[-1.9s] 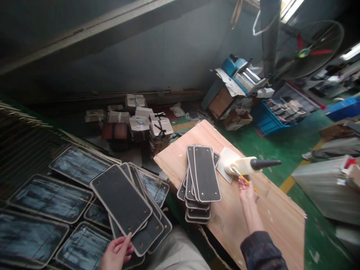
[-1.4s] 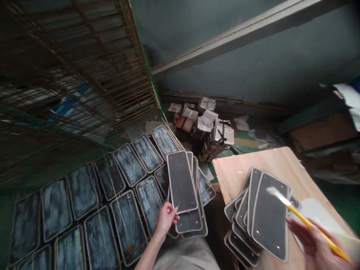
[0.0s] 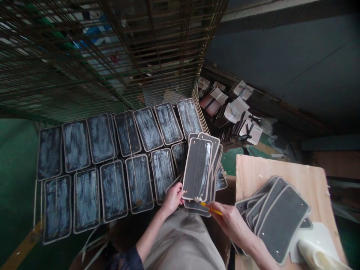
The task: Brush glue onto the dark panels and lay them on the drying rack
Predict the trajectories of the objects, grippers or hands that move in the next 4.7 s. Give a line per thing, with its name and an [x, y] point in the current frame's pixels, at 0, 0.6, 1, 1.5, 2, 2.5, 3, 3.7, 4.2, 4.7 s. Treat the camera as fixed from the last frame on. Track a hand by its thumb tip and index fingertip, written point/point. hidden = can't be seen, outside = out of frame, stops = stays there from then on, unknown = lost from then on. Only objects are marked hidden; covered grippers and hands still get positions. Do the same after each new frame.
yellow-handled glue brush: [209, 208] [210, 156] [200, 193] [203, 146] [207, 151] [208, 148] [193, 189] [214, 180] [210, 204] [204, 163]
right hand: [212, 208]/[207, 207] [212, 163]/[208, 159] [203, 193]/[200, 192] [204, 149]/[201, 146] [208, 154]/[204, 151] [209, 154]/[206, 151] [197, 198]/[192, 194] [217, 187]/[213, 181] [212, 206]/[209, 201] [208, 164]/[206, 163]

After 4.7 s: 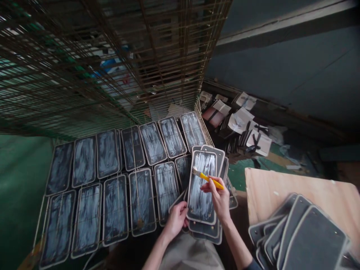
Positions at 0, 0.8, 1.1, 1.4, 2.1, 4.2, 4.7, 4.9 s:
yellow-handled glue brush: [208, 179] [217, 171] [221, 170] [216, 164] [221, 192] hidden hidden hidden
dark panel with pale border: [202, 186] [203, 186] [203, 186] [204, 185] [203, 186] [127, 148] [127, 147] [125, 147]
left hand: [190, 207]/[189, 212] [190, 208]/[190, 212] [190, 208]/[190, 211] [190, 207]/[190, 212] [190, 207]/[191, 210] [110, 162]/[117, 154] [120, 163]/[121, 161] [118, 163]/[120, 162]
right hand: [213, 181]/[211, 179] [222, 174]/[220, 171] [222, 174]/[221, 170] [218, 169]/[217, 166] [224, 202]/[221, 195] unknown

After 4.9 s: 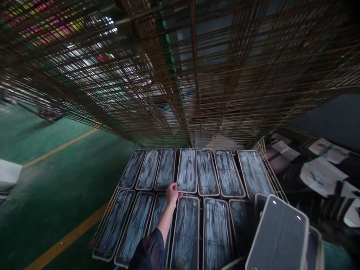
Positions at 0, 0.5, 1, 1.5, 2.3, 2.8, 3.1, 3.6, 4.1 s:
yellow-handled glue brush: hidden outside outside outside outside outside [342, 258] outside [315, 268]
dark panel with pale border: hidden [284, 257] outside outside outside outside outside outside outside
left hand: [178, 184]/[178, 183] [257, 237]/[254, 231] outside/[271, 255] outside outside outside outside outside outside

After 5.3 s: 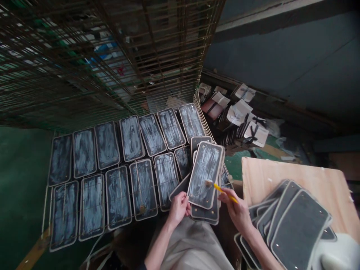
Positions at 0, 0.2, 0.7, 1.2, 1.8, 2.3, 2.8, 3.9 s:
yellow-handled glue brush: [221, 191] [219, 200] [224, 192] [227, 182] [223, 155] [226, 151] [225, 169] [232, 176]
right hand: [225, 197]/[220, 191] [222, 210]/[218, 202] [229, 200]/[225, 194] [229, 186]/[225, 183] [229, 157]/[225, 157] [229, 151]/[226, 151] [229, 170]/[226, 167] [234, 185]/[231, 178]

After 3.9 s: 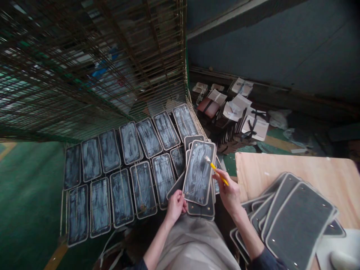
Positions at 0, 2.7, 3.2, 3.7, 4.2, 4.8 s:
yellow-handled glue brush: [217, 170] hidden hidden [210, 201] outside outside
dark panel with pale border: [199, 172] [70, 221] [67, 221] [67, 221] hidden hidden
left hand: [186, 193]/[185, 197] [63, 257]/[68, 253] [27, 255]/[31, 252] [126, 233]/[125, 237] [183, 223]/[181, 212] [188, 239]/[182, 226]

